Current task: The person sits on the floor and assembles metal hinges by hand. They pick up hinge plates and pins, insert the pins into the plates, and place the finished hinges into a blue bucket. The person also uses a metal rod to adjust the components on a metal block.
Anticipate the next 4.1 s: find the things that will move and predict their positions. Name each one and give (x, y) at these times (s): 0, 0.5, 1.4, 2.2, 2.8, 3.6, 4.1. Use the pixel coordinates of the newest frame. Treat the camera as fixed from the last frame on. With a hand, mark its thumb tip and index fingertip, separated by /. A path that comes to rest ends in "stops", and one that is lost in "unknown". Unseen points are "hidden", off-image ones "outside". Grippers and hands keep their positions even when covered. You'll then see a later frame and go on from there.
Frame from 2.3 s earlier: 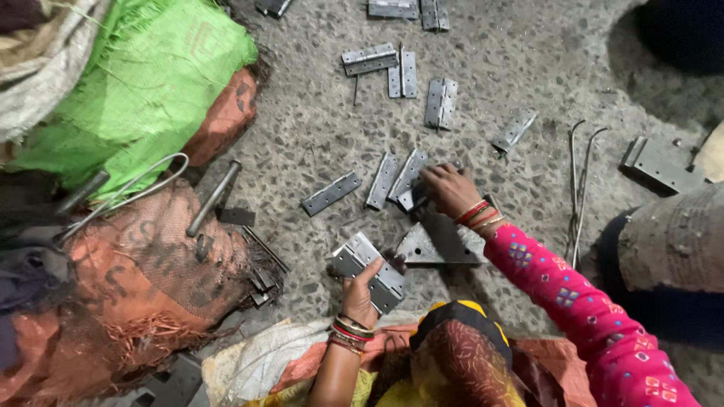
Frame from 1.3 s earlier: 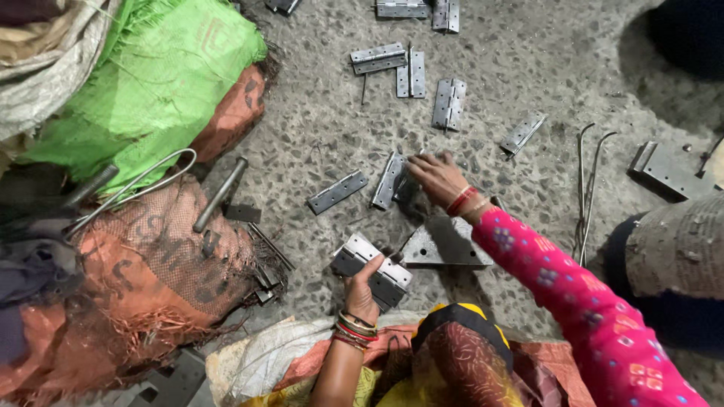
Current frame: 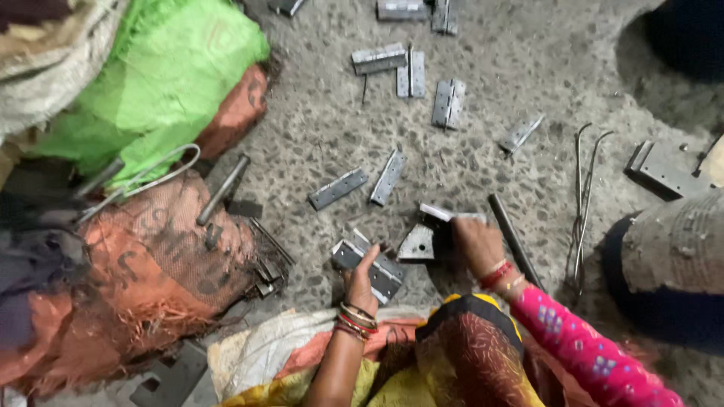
steel hinge: (338, 189) (338, 189) (338, 189) (341, 194) (402, 185) hidden hidden
left hand: (375, 253)/(373, 252) (378, 251)/(372, 246) (355, 245)/(367, 243) (368, 250)/(367, 247) (356, 250)/(363, 245) (372, 250)/(377, 243) (374, 249)/(380, 244)
right hand: (459, 238)/(455, 222) (406, 182)/(391, 163) (396, 227)/(386, 217) (355, 202)/(354, 192) (422, 197)/(417, 187) (511, 133)/(538, 129) (524, 138)/(531, 140)

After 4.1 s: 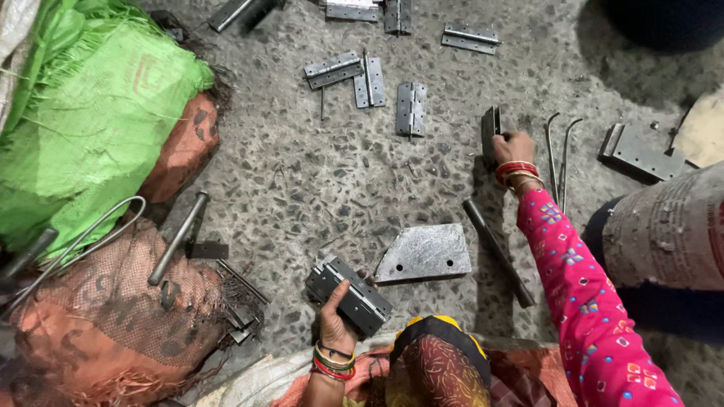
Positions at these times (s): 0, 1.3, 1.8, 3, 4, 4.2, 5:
steel hinge: (492, 136) (396, 230) (411, 234) (432, 238) (429, 247) (421, 242) hidden
thick metal rod: (498, 252) (498, 252) (498, 252) (506, 230) (457, 230) stops
right hand: (494, 135)/(501, 136) (421, 232)/(418, 244) (425, 239)/(429, 233) (519, 245)/(522, 248) (445, 260)/(450, 227) (432, 256)/(442, 225) (380, 217)/(386, 208)

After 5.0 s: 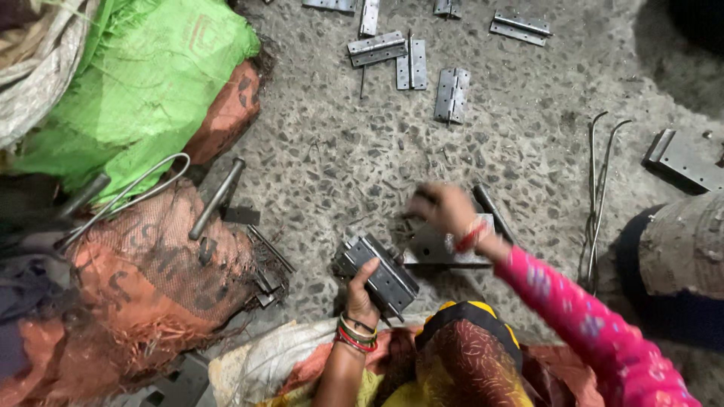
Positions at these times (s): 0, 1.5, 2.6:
stack of metal hinges: (378, 275) (413, 246) (471, 236)
thick metal rod: (498, 223) (510, 227) (523, 249)
left hand: (372, 261)/(379, 255) (423, 246)/(411, 230) (495, 244)/(468, 213)
right hand: (414, 202)/(420, 194) (497, 245)/(511, 236) (539, 272)/(533, 259)

